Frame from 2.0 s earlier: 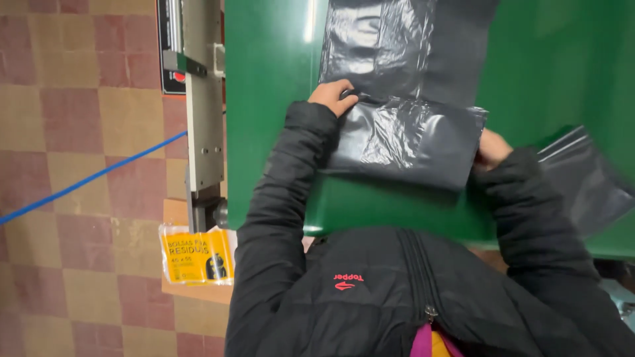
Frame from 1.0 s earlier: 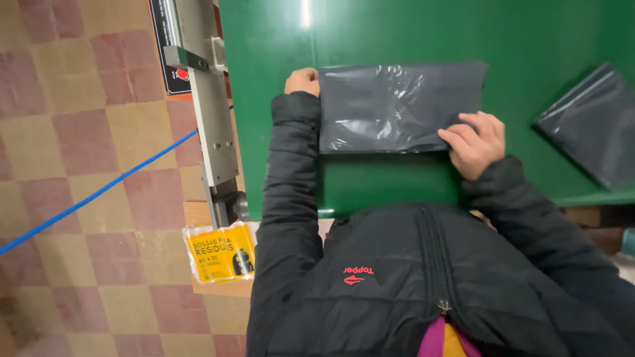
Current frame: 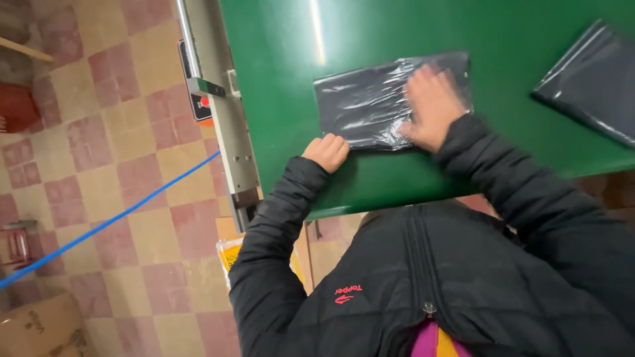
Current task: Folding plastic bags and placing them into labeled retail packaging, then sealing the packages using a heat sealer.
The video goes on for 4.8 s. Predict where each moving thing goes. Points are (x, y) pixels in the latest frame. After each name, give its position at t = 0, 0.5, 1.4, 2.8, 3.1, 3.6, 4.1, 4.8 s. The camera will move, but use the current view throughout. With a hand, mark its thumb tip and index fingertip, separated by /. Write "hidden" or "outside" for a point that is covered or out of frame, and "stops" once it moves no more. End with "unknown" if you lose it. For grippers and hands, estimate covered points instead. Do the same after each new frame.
folded black plastic bags: (392, 103) (427, 118) (435, 126) (485, 174) (457, 158) (419, 175) (410, 173) (423, 193)
yellow labeled retail package: (231, 258) (231, 258) (231, 258) (397, 107) (388, 106) (377, 114) (377, 128) (401, 146)
left hand: (348, 152)/(347, 137) (383, 118)/(384, 116) (324, 231)/(319, 224) (405, 136)/(397, 131) (403, 123)/(398, 122) (416, 123)/(413, 120) (369, 159)/(358, 154) (380, 198)/(376, 200)
right hand: (402, 127)/(413, 81) (458, 132)/(459, 141) (440, 102)/(425, 101) (522, 173)/(506, 154) (482, 168)/(475, 152) (431, 176)/(427, 148) (435, 127)/(426, 126) (450, 160)/(453, 165)

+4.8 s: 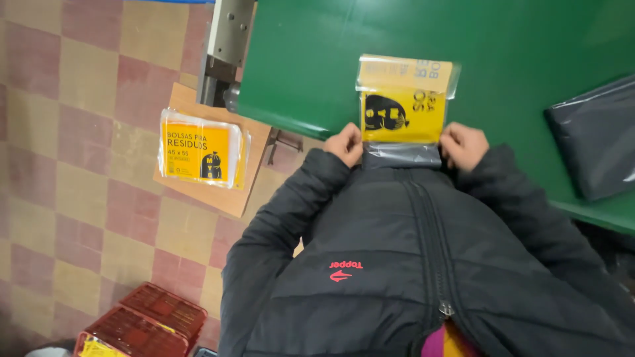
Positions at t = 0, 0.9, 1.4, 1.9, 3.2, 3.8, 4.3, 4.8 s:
folded black plastic bags: (598, 139) hidden hidden (592, 141) (563, 165) (504, 144) hidden hidden
yellow labeled retail package: (404, 101) (328, 48) (348, 66) stops
yellow labeled retail package: (200, 150) (200, 150) (203, 149) (187, 145) (535, 58) (518, 67) (498, 122) outside
left hand: (360, 139)/(355, 139) (252, 67)/(260, 71) (240, 156)/(229, 150) (192, 153)/(185, 148) (535, 102)/(533, 89) (458, 94)/(448, 90) (430, 166)/(432, 160) (324, 37)/(316, 22)

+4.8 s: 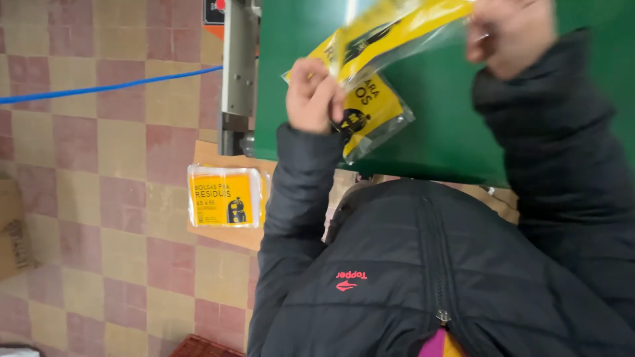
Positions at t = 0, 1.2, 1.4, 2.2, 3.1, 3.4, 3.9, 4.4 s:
yellow labeled retail package: (365, 107) hidden hidden hidden (575, 307) (554, 290) (550, 279) (602, 314)
yellow labeled retail package: (397, 35) (341, 81) (345, 83) outside outside outside outside outside
left hand: (331, 80)/(323, 70) (381, 100)/(355, 56) (373, 104)/(352, 62) outside/(587, 349) outside/(632, 289) (626, 274)/(621, 267) (622, 263)/(615, 255) (613, 345)/(620, 331)
right hand: (482, 10)/(478, 31) (398, 103)/(401, 107) (392, 99)/(396, 98) outside outside outside outside outside

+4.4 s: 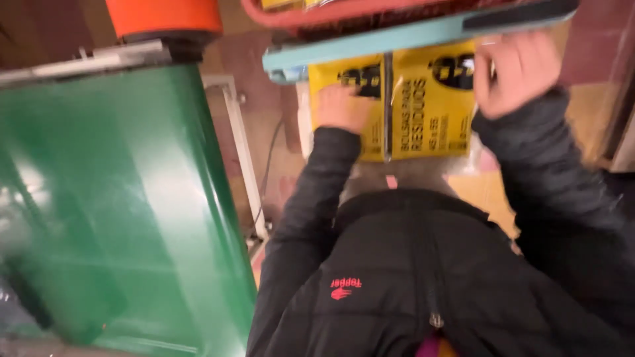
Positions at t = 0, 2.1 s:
light blue heat sealer arm: (417, 36) (369, 22)
left hand: (372, 99)/(358, 91) (352, 171)/(345, 160)
right hand: (495, 46)/(497, 39) (446, 10)/(443, 2)

